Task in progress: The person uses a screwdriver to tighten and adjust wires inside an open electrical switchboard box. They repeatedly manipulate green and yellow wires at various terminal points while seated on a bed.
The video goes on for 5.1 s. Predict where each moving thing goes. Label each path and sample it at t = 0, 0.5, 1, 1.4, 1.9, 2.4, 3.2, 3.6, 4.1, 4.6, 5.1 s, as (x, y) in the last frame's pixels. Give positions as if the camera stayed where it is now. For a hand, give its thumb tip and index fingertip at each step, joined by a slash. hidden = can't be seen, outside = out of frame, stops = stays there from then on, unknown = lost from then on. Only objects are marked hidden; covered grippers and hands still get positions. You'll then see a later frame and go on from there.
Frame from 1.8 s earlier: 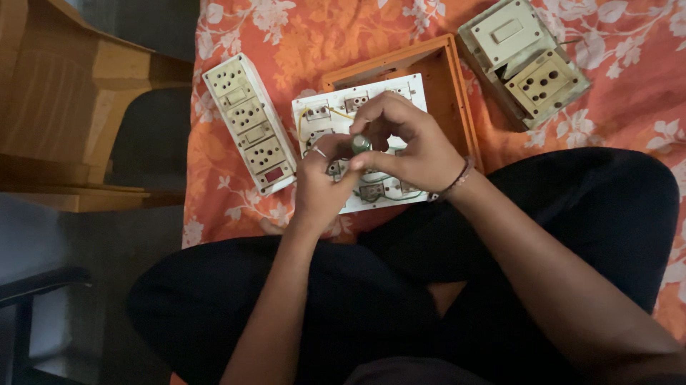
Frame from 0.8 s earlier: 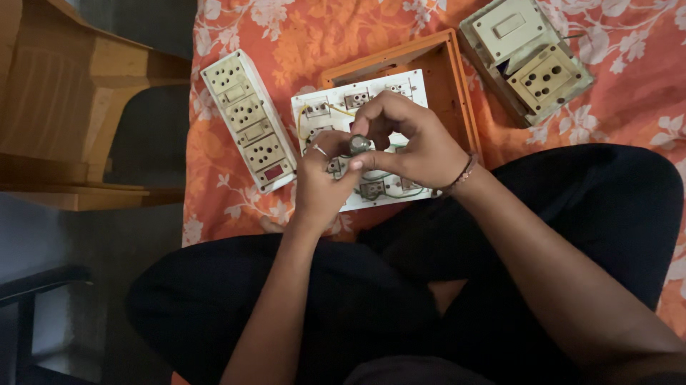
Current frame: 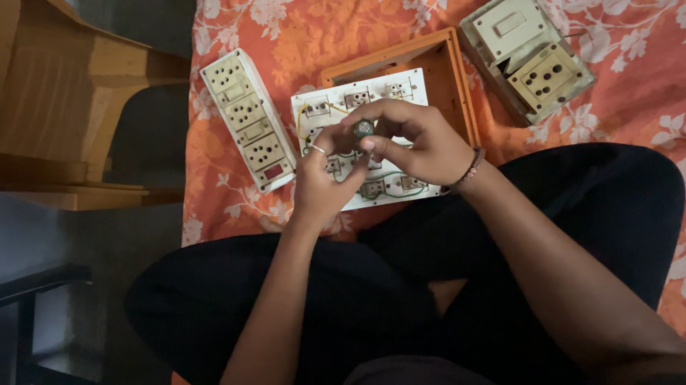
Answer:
green-handled screwdriver: (363, 132) (359, 135) (363, 139) (361, 144) (360, 141) (363, 134) (364, 135) (355, 137) (501, 75) (567, 98) (567, 82)
left hand: (366, 158)/(353, 130) (363, 157)/(357, 134) (362, 158)/(355, 131) (367, 160)/(357, 137) (368, 163)/(352, 135) (372, 161)/(353, 126) (366, 159)/(358, 138) (350, 158)/(350, 140) (337, 150)/(333, 134) (337, 163)/(335, 148) (338, 163)/(335, 151)
right hand: (362, 152)/(351, 125) (367, 146)/(353, 116) (359, 159)/(347, 129) (355, 163)/(355, 134) (356, 159)/(354, 131) (357, 153)/(356, 125) (354, 154)/(363, 127) (346, 161)/(362, 131) (533, 44)/(549, 29) (652, 55)/(634, 51) (661, 37)/(640, 32)

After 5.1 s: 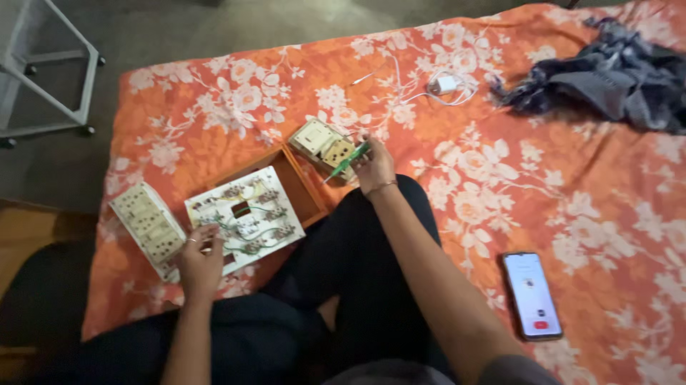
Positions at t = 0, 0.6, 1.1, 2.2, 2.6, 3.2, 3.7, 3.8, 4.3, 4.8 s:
green-handled screwdriver: (347, 163) (346, 163) (353, 165) (346, 161) (334, 169) (332, 177) (259, 186) (251, 190) (242, 192) (241, 193)
left hand: (219, 234)/(216, 226) (194, 212)/(183, 197) (179, 230)/(178, 220) (212, 257)/(196, 245) (221, 261)/(202, 247) (207, 240)/(192, 226) (221, 218)/(215, 205) (225, 216)/(219, 201) (226, 210)/(226, 197) (228, 209)/(229, 197)
right hand: (373, 136)/(366, 136) (369, 138)/(361, 138) (375, 143)/(367, 143) (374, 144)/(367, 144) (357, 144)/(350, 146) (350, 150)/(342, 150) (269, 167)/(264, 159) (259, 177)/(253, 169) (246, 190)/(240, 178) (244, 193)/(239, 180)

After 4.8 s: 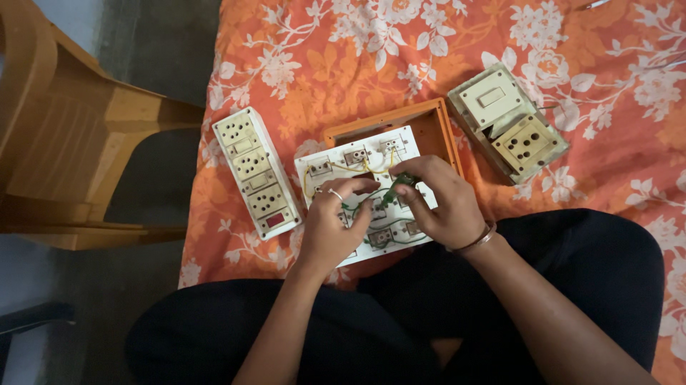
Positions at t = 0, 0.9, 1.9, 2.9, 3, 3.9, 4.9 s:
green-handled screwdriver: (394, 190) (382, 190) (437, 160) (462, 174) (457, 177) (453, 160) (427, 188)
left hand: (369, 202)/(374, 186) (379, 202)/(378, 183) (351, 184)/(348, 171) (310, 201)/(301, 198) (309, 201)/(301, 197) (298, 183)/(293, 165) (312, 181)/(309, 165)
right hand: (397, 189)/(396, 172) (390, 196)/(380, 178) (457, 135)/(449, 123) (457, 133)/(448, 143) (451, 136)/(445, 146) (472, 117)/(466, 114) (422, 164)/(425, 152)

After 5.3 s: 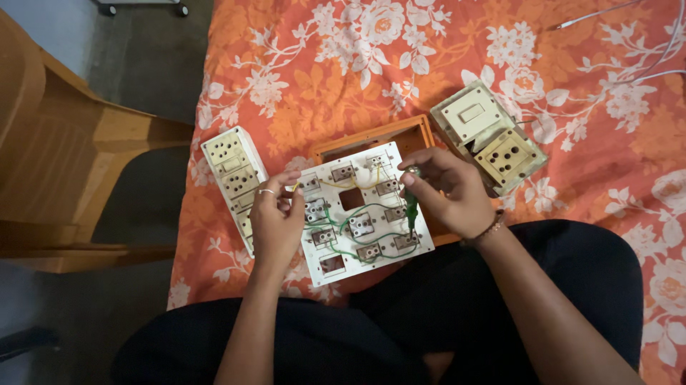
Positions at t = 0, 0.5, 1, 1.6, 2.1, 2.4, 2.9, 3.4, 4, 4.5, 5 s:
green-handled screwdriver: (411, 202) (388, 213) (377, 216) (367, 231) (370, 243) (373, 240) (368, 234) (366, 242) (368, 237) (377, 260) (370, 249)
left hand: (299, 191)/(297, 176) (303, 190)/(300, 175) (305, 191)/(302, 175) (314, 194)/(310, 176) (375, 259)/(366, 228) (369, 258)/(366, 235) (370, 253)/(365, 236) (375, 255)/(360, 233) (369, 256)/(367, 236) (347, 260)/(347, 243) (358, 255)/(359, 236)
right hand: (407, 181)/(404, 168) (394, 193)/(389, 179) (378, 207)/(376, 191) (362, 250)/(362, 227) (369, 266)/(368, 237) (365, 269)/(374, 235) (370, 251)/(354, 230) (376, 256)/(351, 245) (372, 254)/(358, 235) (397, 268)/(361, 254) (387, 254)/(359, 244)

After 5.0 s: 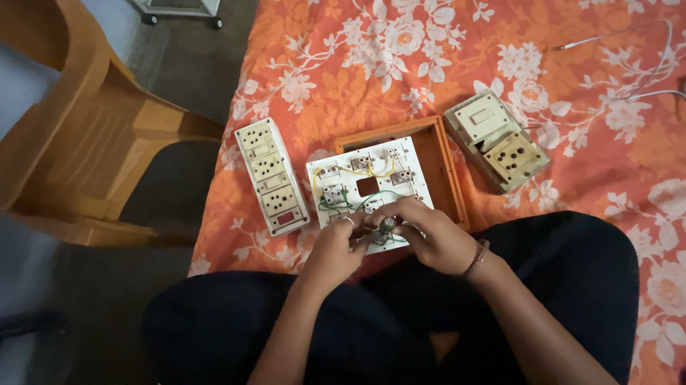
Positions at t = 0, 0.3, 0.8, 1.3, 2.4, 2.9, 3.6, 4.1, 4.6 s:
green-handled screwdriver: (386, 227) (383, 232) (384, 233) (384, 250) (400, 233) (392, 224) (458, 204) (454, 201) (441, 208)
left hand: (372, 238)/(374, 220) (373, 238)/(374, 223) (388, 245)/(383, 228) (381, 246)/(386, 236) (385, 242)/(390, 227) (378, 239)/(388, 223) (352, 224)/(353, 209) (320, 208)/(309, 193) (337, 216)/(332, 197)
right hand: (400, 233)/(377, 220) (405, 236)/(372, 229) (389, 244)/(379, 223) (392, 250)/(381, 226) (390, 249)/(390, 227) (390, 238)/(390, 218) (460, 190)/(461, 183) (454, 176)/(447, 184) (433, 181)/(429, 189)

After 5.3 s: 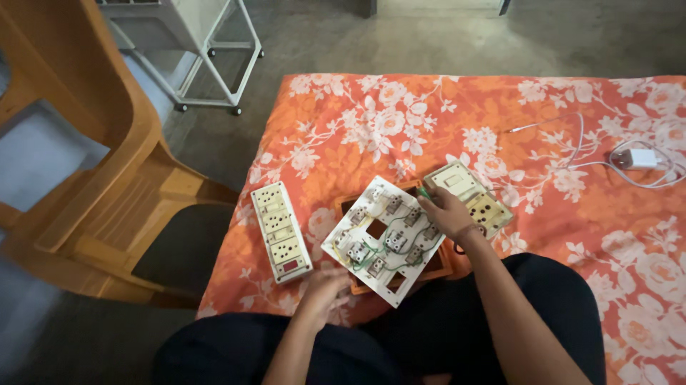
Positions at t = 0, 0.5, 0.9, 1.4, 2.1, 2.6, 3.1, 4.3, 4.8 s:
green-handled screwdriver: (428, 197) (443, 196) (478, 238) (459, 248) (442, 227) (458, 238) (410, 251) (404, 249) (409, 251)
left hand: (348, 277)/(351, 273) (343, 272)/(336, 272) (334, 255)/(318, 243) (338, 260)/(325, 241) (341, 286)/(337, 277) (343, 268)/(333, 249) (350, 265)/(348, 248) (361, 265)/(362, 250) (363, 270)/(364, 257)
right hand: (419, 200)/(424, 198) (439, 179)/(439, 182) (479, 206)/(472, 210) (450, 220)/(446, 230) (441, 200)/(433, 206) (464, 225)/(464, 221) (408, 252)/(417, 238) (399, 254)/(404, 239) (404, 252)/(411, 238)

